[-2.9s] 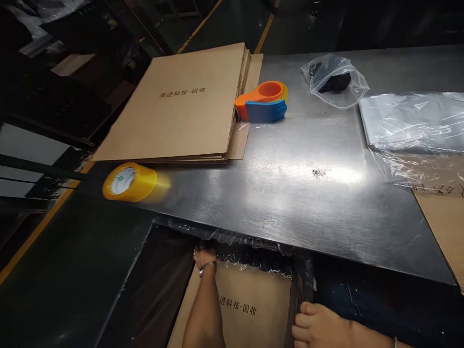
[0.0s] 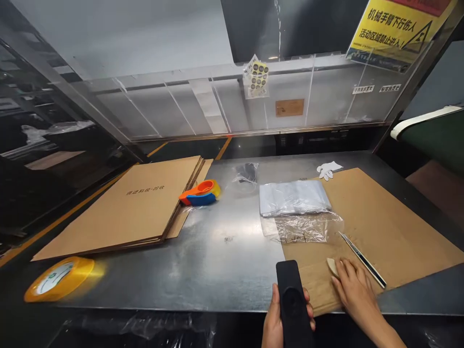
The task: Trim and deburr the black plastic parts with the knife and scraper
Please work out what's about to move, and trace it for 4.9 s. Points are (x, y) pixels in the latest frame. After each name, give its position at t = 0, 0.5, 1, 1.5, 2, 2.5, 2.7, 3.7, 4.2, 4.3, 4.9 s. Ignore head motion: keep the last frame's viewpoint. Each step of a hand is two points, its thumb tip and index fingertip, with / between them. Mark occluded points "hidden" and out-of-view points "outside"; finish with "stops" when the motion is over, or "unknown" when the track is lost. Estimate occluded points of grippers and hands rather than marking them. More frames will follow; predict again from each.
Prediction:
black plastic housing: (293, 304) (303, 331) outside outside outside outside (312, 338) (314, 340) (315, 340) (315, 343) (305, 319)
beige wedge-shaped scraper: (333, 267) (342, 295) (332, 312) (338, 319) (335, 307) (352, 304) (348, 311) (339, 304) (330, 326) (333, 315) (327, 275)
left hand: (277, 282)/(309, 298) (291, 298)/(326, 338) (299, 316)/outside (311, 321)/(333, 325) (314, 324)/(339, 332) (300, 310)/(324, 310) (298, 298)/(330, 337) unknown
right hand: (335, 276)/(334, 260) (344, 306)/(335, 282) (340, 339)/(318, 314) outside/(321, 326) (351, 342)/(324, 315) (362, 325)/(340, 301) (364, 340)/(340, 309) (353, 327)/(334, 301) outside/(321, 322) (342, 345)/(317, 318) (328, 277)/(319, 263)

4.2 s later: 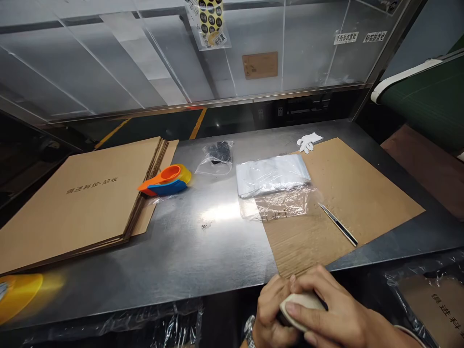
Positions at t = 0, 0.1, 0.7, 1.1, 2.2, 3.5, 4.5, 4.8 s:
black plastic housing: (290, 315) (290, 317) (282, 294) (286, 295) (286, 296) (284, 297) (264, 282) (253, 278)
beige wedge-shaped scraper: (302, 308) (306, 294) (305, 247) (310, 235) stops
slim metal utility knife: (339, 225) (339, 225) (339, 225) (339, 225) (339, 225) (339, 225) (322, 274) (294, 332)
left hand: (303, 334)/(296, 288) (302, 325)/(298, 293) (291, 329)/(275, 278) (294, 329)/(277, 272) (297, 308)/(279, 278) (275, 270)/(303, 281) (251, 266)/(275, 266) (237, 269)/(265, 271)
right hand: (318, 329)/(293, 305) (315, 317)/(291, 299) (306, 248)/(298, 237) (307, 292)/(295, 264) (307, 307)/(295, 300) (313, 239)/(306, 239) (316, 267)/(314, 271) (289, 329)/outside

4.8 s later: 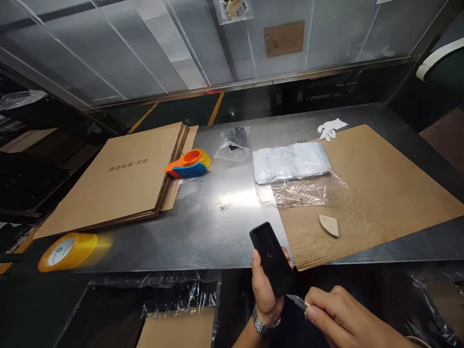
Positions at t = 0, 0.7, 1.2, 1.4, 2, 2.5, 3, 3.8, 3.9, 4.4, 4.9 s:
black plastic housing: (272, 258) (267, 260) (263, 260) (262, 260) (257, 264) (248, 269) (238, 282) (239, 274) (239, 274) (255, 262) (258, 264)
slim metal utility knife: (313, 313) (306, 307) (305, 307) (305, 307) (305, 309) (307, 294) (296, 309) (300, 303) (304, 298) (312, 278) (317, 290)
left hand: (256, 248)/(283, 253) (250, 254)/(280, 255) (248, 260)/(276, 255) (247, 260)/(275, 255) (243, 271)/(267, 254) (232, 282)/(241, 249) (221, 310)/(224, 259) unknown
right hand: (307, 310)/(320, 334) (299, 301)/(316, 325) (297, 299)/(314, 324) (297, 301)/(314, 326) (295, 305)/(311, 329) (301, 293)/(302, 307) (306, 313)/(288, 288) (306, 303)/(286, 283) (309, 298)/(287, 277) (312, 282)/(296, 264) (313, 295)/(297, 276)

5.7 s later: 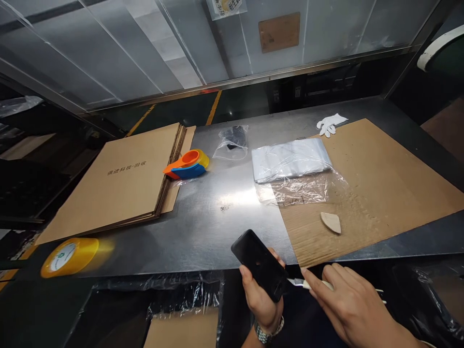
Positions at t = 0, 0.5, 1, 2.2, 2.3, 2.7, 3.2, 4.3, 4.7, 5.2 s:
black plastic housing: (260, 265) (268, 260) (270, 261) (304, 269) (309, 274) (312, 279) (318, 292) (314, 288) (307, 285) (303, 279)
slim metal utility knife: (323, 286) (321, 288) (322, 290) (328, 280) (322, 286) (318, 288) (332, 253) (334, 253) (341, 256) (321, 277)
left hand: (244, 265)/(268, 253) (253, 250)/(279, 254) (255, 253)/(281, 254) (294, 249)/(309, 263) (297, 252)/(309, 264) (301, 256)/(315, 270) (303, 264)/(329, 295) (299, 270)/(315, 277) (293, 258)/(321, 284) unknown
right hand: (320, 289)/(304, 273) (318, 286)/(315, 295) (317, 288)/(323, 304) (314, 281)/(319, 293) (309, 292)/(318, 298) (305, 295)/(323, 302) (319, 253)/(327, 259) (315, 248)/(326, 266) (324, 247)/(324, 256) (312, 300)/(305, 268)

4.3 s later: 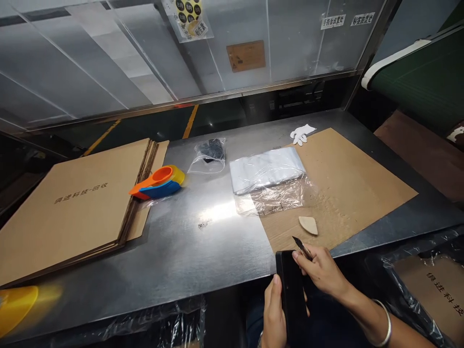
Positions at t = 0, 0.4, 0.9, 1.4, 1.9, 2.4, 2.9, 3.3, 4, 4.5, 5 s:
black plastic housing: (293, 294) (287, 292) (283, 287) (279, 281) (281, 263) (289, 287) (291, 291) (291, 292) (290, 295) stops
slim metal utility knife: (308, 254) (315, 256) (297, 281) (313, 270) (322, 272) (304, 279) (306, 280) stops
left hand: (278, 278)/(294, 282) (272, 266)/(298, 288) unknown
right hand: (291, 253)/(302, 269) (298, 251)/(301, 259) (289, 306)/(283, 274) (296, 269)/(290, 257) (303, 276)/(299, 262) (302, 278)/(287, 272) (298, 281)/(290, 280) (299, 281)/(291, 276) (299, 280)/(287, 271) stops

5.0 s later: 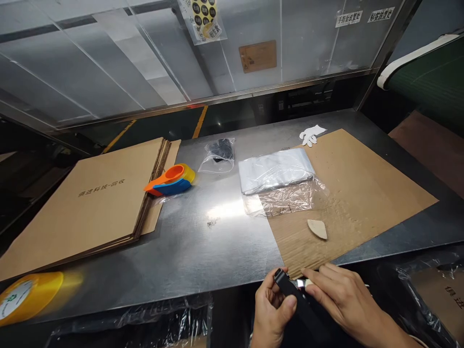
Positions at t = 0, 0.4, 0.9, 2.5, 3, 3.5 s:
black plastic housing: (300, 303) (297, 303) (299, 299) (296, 247) hidden hidden
slim metal utility knife: (319, 287) (320, 274) (305, 248) (342, 211) hidden hidden
right hand: (309, 284)/(299, 275) (307, 274)/(302, 278) (290, 243)/(296, 257) (287, 190)/(287, 185) unknown

